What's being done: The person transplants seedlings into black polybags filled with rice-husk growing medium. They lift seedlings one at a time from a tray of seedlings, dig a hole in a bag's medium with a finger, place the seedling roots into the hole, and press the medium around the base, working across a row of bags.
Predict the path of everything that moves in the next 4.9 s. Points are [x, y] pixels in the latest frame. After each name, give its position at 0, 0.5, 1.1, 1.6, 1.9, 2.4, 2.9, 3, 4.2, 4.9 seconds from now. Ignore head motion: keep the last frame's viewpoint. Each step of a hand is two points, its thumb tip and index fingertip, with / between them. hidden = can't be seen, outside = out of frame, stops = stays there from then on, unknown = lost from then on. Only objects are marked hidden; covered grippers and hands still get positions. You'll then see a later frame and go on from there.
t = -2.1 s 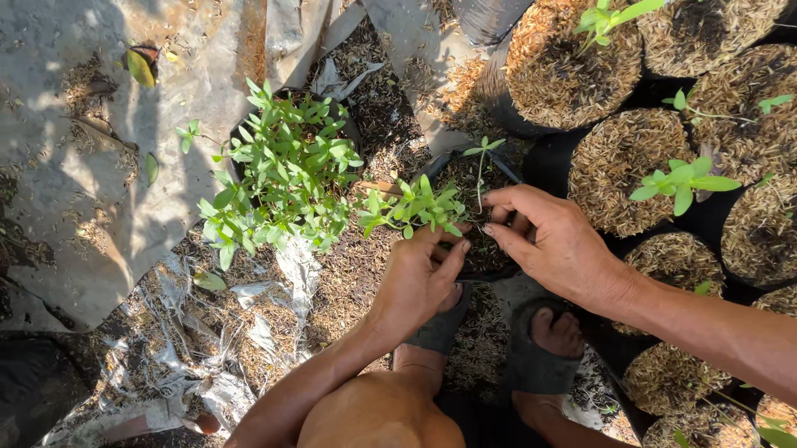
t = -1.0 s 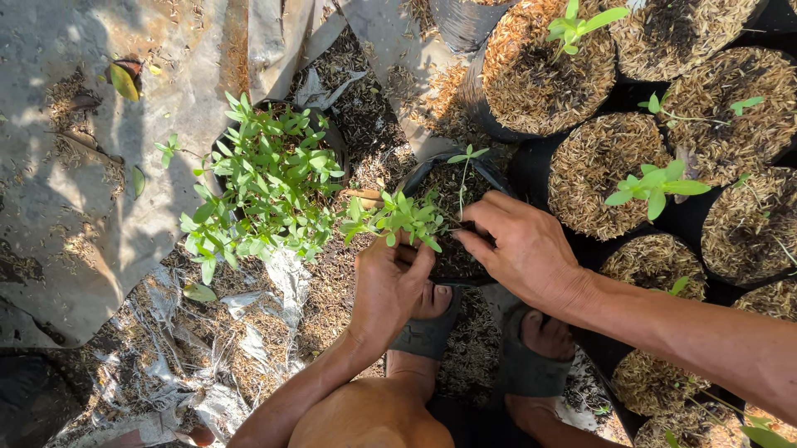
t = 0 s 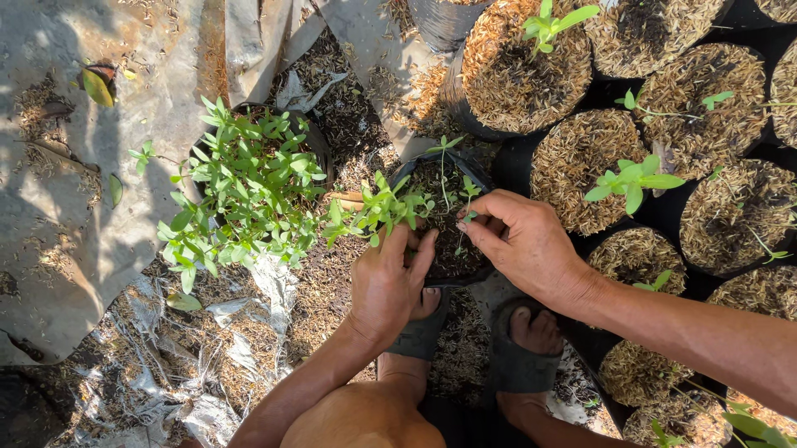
long-stemmed green seedling: [346, 220] [346, 220] [346, 220] [330, 209] [343, 212] [328, 214] [324, 220] [325, 219] [282, 194] [422, 183]
left hand: [433, 240]/[419, 229] [433, 237]/[422, 227] [395, 244]/[376, 242] [376, 221]/[368, 206] [393, 226]/[385, 209] [384, 221]/[381, 208] [383, 229]/[382, 221] [381, 230]/[383, 221] [385, 257]/[383, 238] [466, 245]/[462, 221]
right hand: [467, 228]/[467, 217] [454, 234]/[449, 214] [453, 248]/[445, 227] [449, 238]/[432, 206] [445, 258]/[416, 231] [458, 259]/[411, 225] [473, 265]/[415, 219] [473, 265]/[419, 222] [484, 271]/[470, 229] [498, 253]/[491, 234]

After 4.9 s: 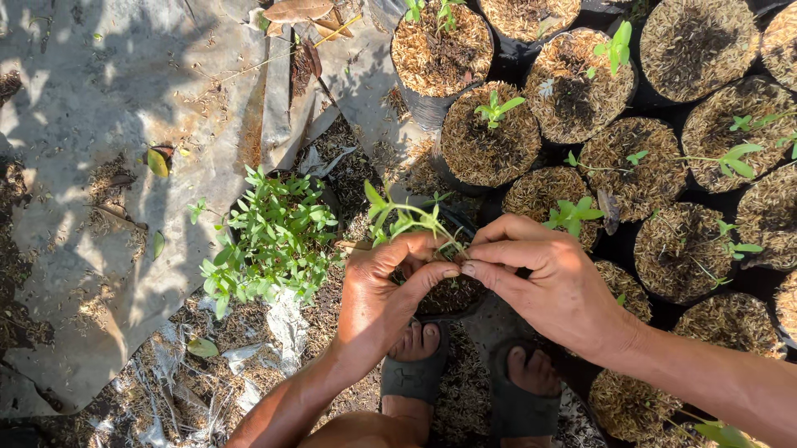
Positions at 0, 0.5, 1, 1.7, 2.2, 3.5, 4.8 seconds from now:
long-stemmed green seedling: [408, 218] [458, 177] [612, 144] outside outside outside hidden
left hand: [448, 269]/[443, 250] [444, 269]/[430, 227] [495, 221]/[494, 190] outside [492, 18]/outside outside [468, 24]/[470, 11]
right hand: [473, 273]/[467, 259] [473, 260]/[460, 253] [528, 221]/[520, 207] outside outside outside [562, 43]/[571, 28]

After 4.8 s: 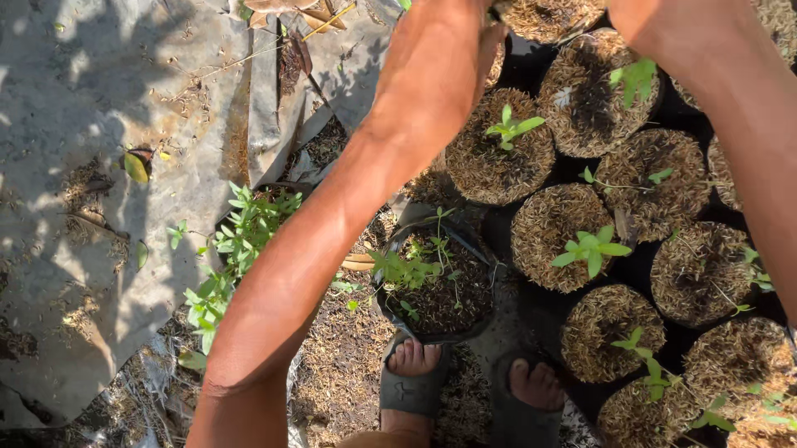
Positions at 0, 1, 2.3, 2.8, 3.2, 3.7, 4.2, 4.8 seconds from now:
leafy green seedling: hidden [400, 276] [364, 297] [362, 298] [331, 307] [340, 317] [436, 241] [414, 267]
left hand: [483, 32]/[486, 18] [402, 299]/[388, 281] [387, 307]/[380, 293] [386, 309]/[379, 295] [360, 314]/[352, 301] [368, 334]/[367, 320] [352, 321]/[348, 307] [360, 321]/[360, 305]
right hand: [587, 51]/[597, 34] [420, 299]/[407, 280] [439, 316]/[411, 287] [448, 310]/[421, 285] [447, 307]/[424, 281] [396, 334]/[384, 307] [449, 297]/[441, 289] [424, 319]/[422, 307]

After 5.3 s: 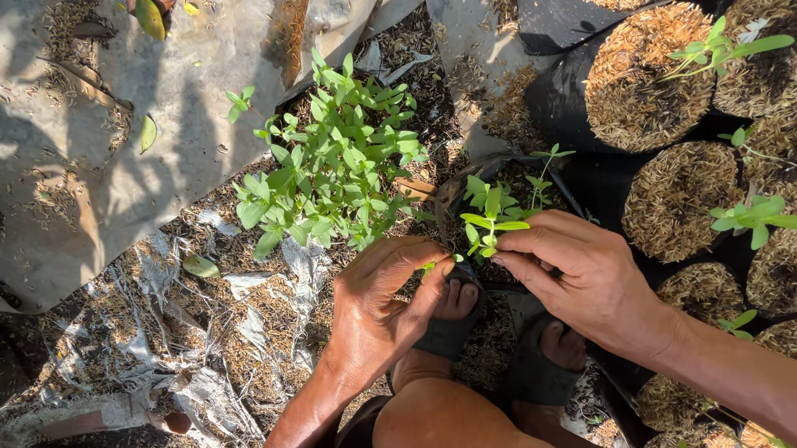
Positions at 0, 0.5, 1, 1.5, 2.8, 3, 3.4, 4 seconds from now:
leafy green seedling: [491, 224] [485, 230] [559, 177] [733, 211] outside outside outside outside
left hand: [444, 268]/[440, 251] [470, 264]/[465, 248] [488, 276]/[473, 219] [568, 252]/[576, 210] outside outside outside outside
right hand: [500, 263]/[503, 244] [492, 267]/[491, 247] [528, 242]/[516, 228] [679, 249]/[669, 220] outside outside outside outside

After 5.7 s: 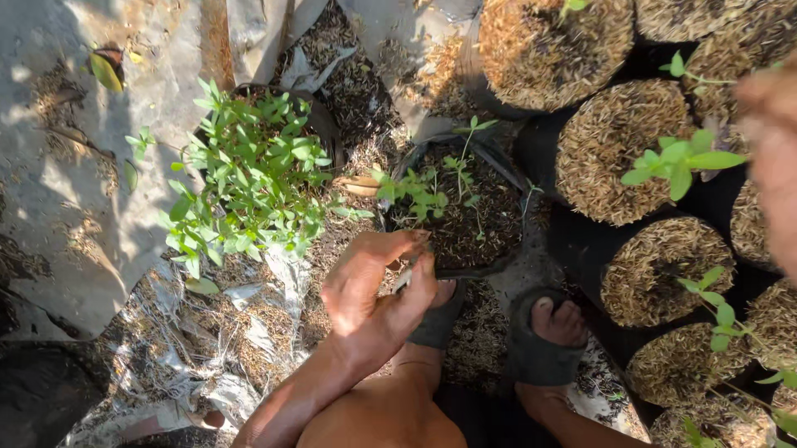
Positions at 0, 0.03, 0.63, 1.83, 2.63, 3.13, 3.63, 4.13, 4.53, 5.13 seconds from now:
small thin green seedling: hidden hidden hidden [405, 214] [372, 234] [341, 252] [443, 253] [478, 223] [478, 188] [480, 194]
small green seedling: hidden hidden hidden hidden hidden hidden hidden [381, 158] [385, 178] [413, 225]
left hand: [434, 248]/[416, 232] [432, 251]/[416, 240] [455, 224]/[438, 210] [429, 228]/[423, 215] [402, 238]/[391, 225] [387, 273]/[381, 253] [455, 290]/[449, 268] [404, 173]/[384, 154] [386, 198]/[360, 179] [405, 231]/[403, 216]
right hand: [660, 202]/[660, 154] [660, 202]/[660, 154] [492, 259]/[485, 238] [502, 270]/[458, 214] [492, 253]/[459, 203] [455, 287]/[453, 251] [475, 293]/[471, 279] [498, 267]/[493, 255] [498, 236]/[489, 225] [496, 244]/[487, 232]

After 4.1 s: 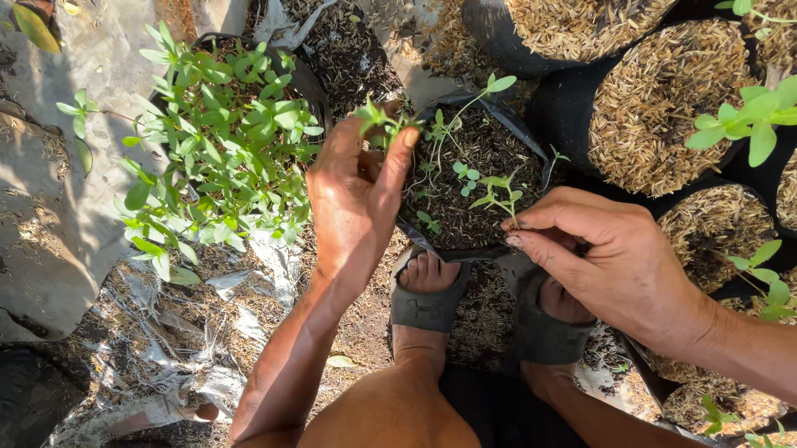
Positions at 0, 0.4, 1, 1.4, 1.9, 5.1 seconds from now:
small thin green seedling: [498, 195] [499, 156] [499, 162] [482, 175] [466, 196] outside
small green seedling: [384, 122] [389, 147] [424, 200] [378, 200] [473, 212] hidden
left hand: [412, 140]/[387, 118] [392, 169]/[360, 149] [414, 208]/[413, 191] [419, 220]/[411, 204] [462, 231]/[469, 206] unknown
right hand: [522, 245]/[515, 231] [522, 210]/[510, 197] [519, 219]/[508, 206] [500, 233]/[489, 218] [493, 237]/[490, 225] outside

